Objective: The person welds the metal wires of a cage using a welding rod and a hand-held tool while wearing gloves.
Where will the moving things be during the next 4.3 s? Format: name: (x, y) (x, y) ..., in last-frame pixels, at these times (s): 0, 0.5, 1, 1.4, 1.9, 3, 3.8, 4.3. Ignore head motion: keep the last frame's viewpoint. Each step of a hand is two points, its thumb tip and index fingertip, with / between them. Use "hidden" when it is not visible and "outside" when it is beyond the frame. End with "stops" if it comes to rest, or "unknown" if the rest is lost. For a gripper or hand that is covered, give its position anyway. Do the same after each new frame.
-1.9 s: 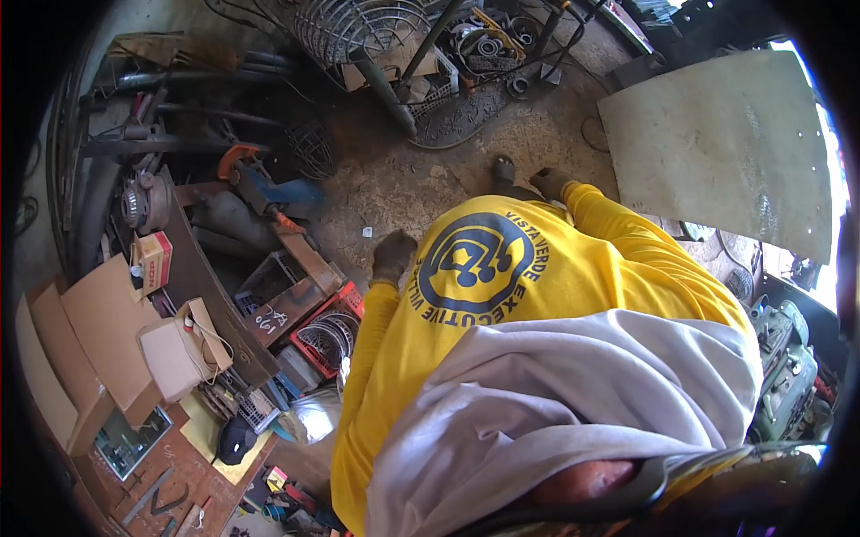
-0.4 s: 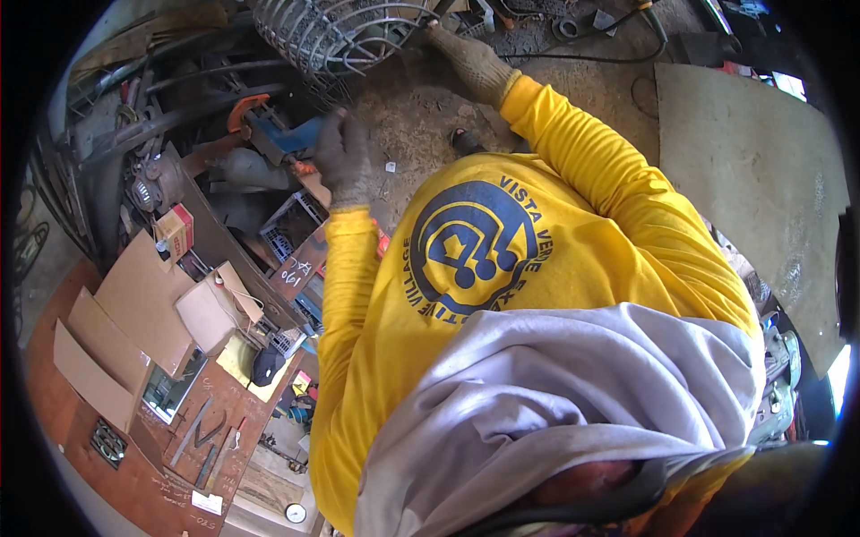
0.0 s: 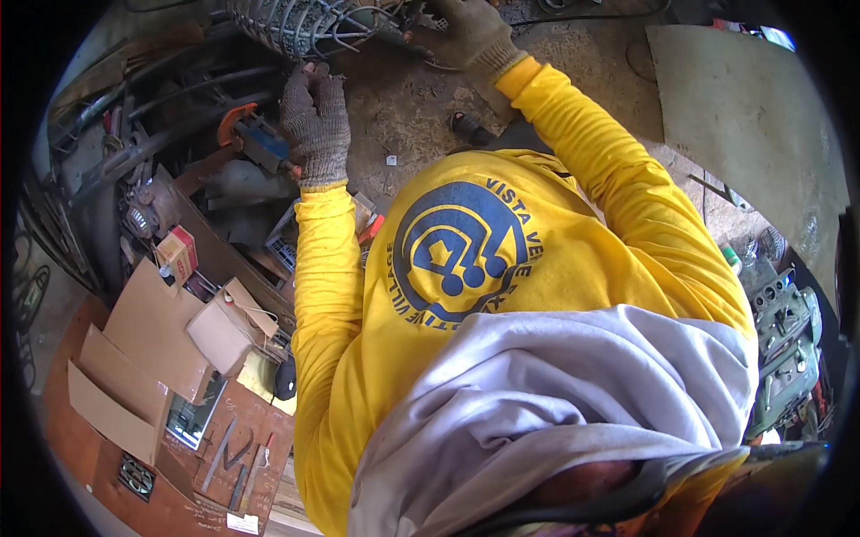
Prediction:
thin metal rod: hidden hidden hidden hidden hidden hidden (398, 75) (374, 34)
left hand: (335, 77)/(313, 65) (365, 84)/(356, 75) (414, 158)/(409, 152) (368, 120)/(354, 114) (457, 170)/(448, 171) (450, 147)/(443, 141) (446, 139)/(410, 112) (380, 109)/(361, 79)
right hand: (417, 28)/outside (455, 41)/(459, 7) outside unknown

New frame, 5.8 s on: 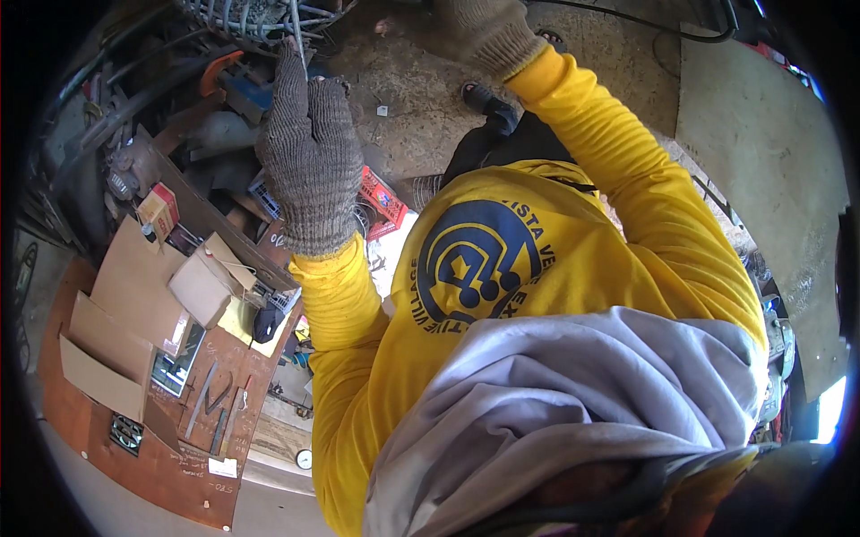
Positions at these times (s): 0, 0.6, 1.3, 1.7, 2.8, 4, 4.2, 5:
thin metal rod: (297, 30) (308, 16) (306, 15) (307, 17) (299, 26) (307, 5) (306, 2) (315, 7)
metal-handled hammer: hidden hidden hidden (622, 38) (484, 3) outside outside outside
left hand: (330, 85)/(297, 51) (331, 78)/(303, 53) (332, 71)/(318, 70) (331, 58)/(322, 61) (327, 60)/(327, 69) (333, 73)/(303, 40) (333, 72)/(303, 31) (336, 72)/(308, 37)

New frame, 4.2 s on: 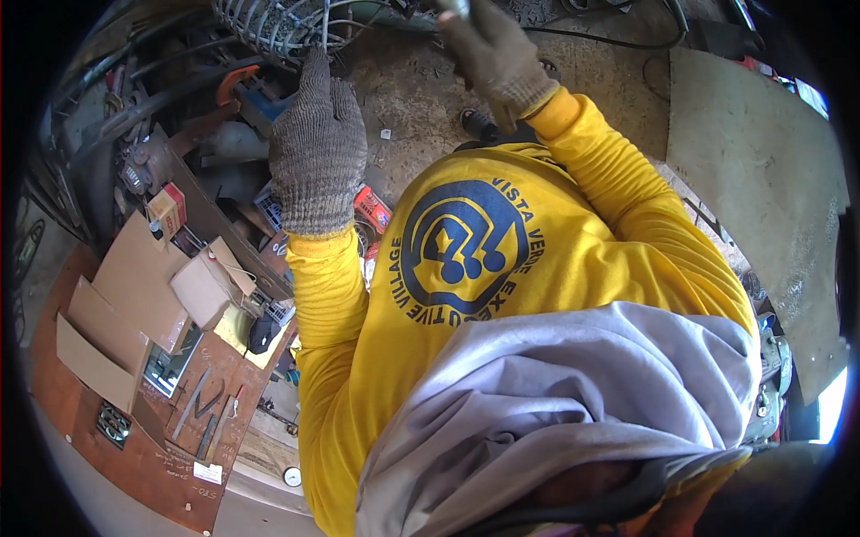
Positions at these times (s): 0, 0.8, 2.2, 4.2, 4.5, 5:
thin metal rod: (325, 24) (332, 29) (317, 46) (330, 45) (329, 39) (332, 38)
left hand: (342, 84)/(320, 49) (345, 85)/(324, 54) (332, 80)/(318, 75) (355, 75)/(340, 65) stops
right hand: (447, 10)/outside (448, 21)/outside outside outside/(349, 2) outside (426, 20)/(419, 26)

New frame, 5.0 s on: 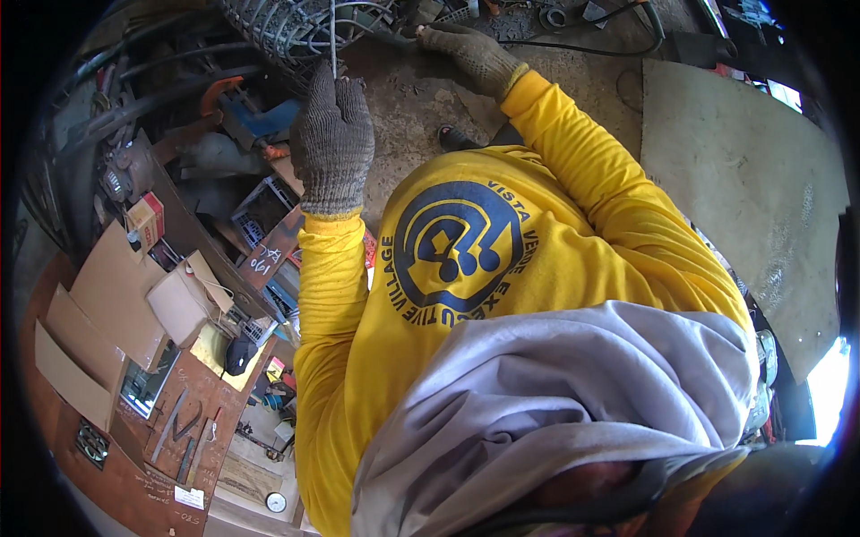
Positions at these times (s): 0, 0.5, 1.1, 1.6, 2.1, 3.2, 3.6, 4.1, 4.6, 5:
thin metal rod: (333, 38) (336, 35) (337, 38) (342, 91) (326, 92) (336, 85) (303, 83) (208, 58) (216, 3) hidden
left hand: (353, 79)/(332, 62) (353, 80)/(331, 64) (352, 87)/(334, 72) (355, 147)/(339, 129) (345, 149)/(341, 133) (343, 142)/(329, 121) (319, 139)/(315, 124) (240, 90)/(231, 76) (235, 8)/(222, 3) outside
right hand: (421, 28)/(412, 35) (398, 36)/(406, 21) (422, 52)/(425, 41) (461, 62)/(468, 63) (402, 16)/(402, 13) (403, 52)/(413, 9) outside outside (462, 49)/(478, 14) (459, 49)/(476, 13)

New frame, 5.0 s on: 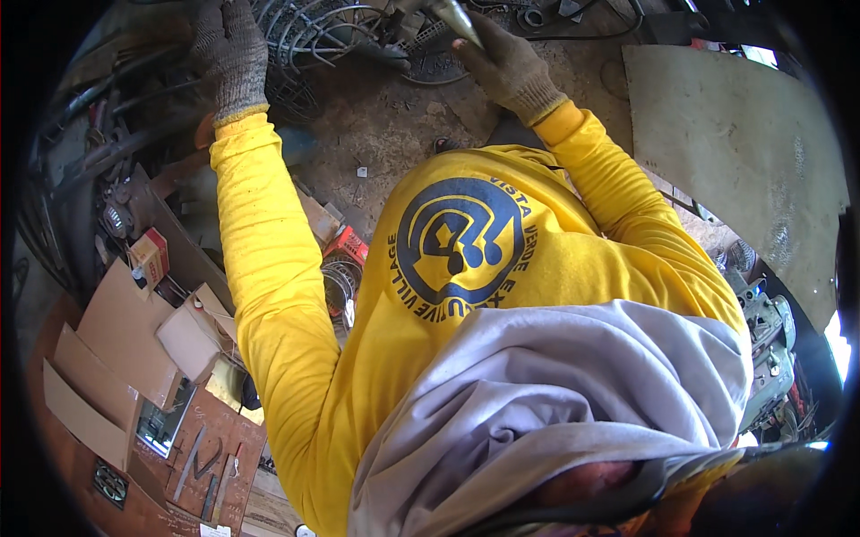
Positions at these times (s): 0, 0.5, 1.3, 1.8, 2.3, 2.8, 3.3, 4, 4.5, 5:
thin metal rod: hidden hidden outside (227, 3) (250, 10) (304, 48) (310, 43) (308, 43) (311, 34) (314, 31)
metal-handled hammer: (457, 20) (462, 19) hidden hidden outside outside outside (457, 9) (445, 17) (460, 10)
left hand: outside outside (238, 11)/outside (239, 14)/(227, 3) (257, 58)/(250, 52) (296, 108)/(281, 89) (302, 106)/(290, 83) (308, 108)/(292, 83) (308, 98)/(292, 80) (310, 100)/(296, 76)
right hand: (455, 46)/(465, 13) (459, 48)/(468, 20) outside outside outside outside (480, 26)/(469, 13) (481, 39)/(471, 32) (473, 42)/(463, 34) (474, 39)/(463, 36)

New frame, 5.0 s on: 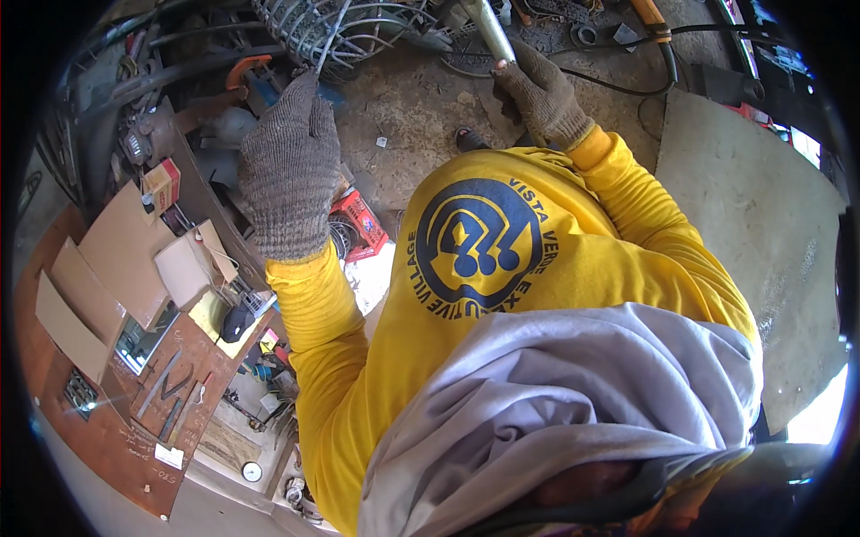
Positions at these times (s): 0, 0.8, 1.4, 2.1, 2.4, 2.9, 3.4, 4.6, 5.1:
metal-handled hammer: (489, 30) (475, 34) (463, 48) (456, 49) (487, 42) (463, 48) (476, 52) (481, 47) (453, 47)
left hand: (320, 105)/(310, 79) (319, 103)/(307, 81) (323, 105)/(311, 80) (317, 114)/(311, 87) (316, 111)/(311, 85) (306, 115)/(304, 86) (306, 110)/(308, 80) (303, 102)/(304, 73) (304, 101)/(304, 71)
right hand: (493, 64)/(488, 55) (483, 69)/(480, 60) (475, 88)/(472, 70) (466, 89)/(467, 65) (479, 79)/(475, 56) (474, 81)/(471, 68) (477, 88)/(473, 78) (475, 79)/(468, 71) (463, 85)/(461, 81)

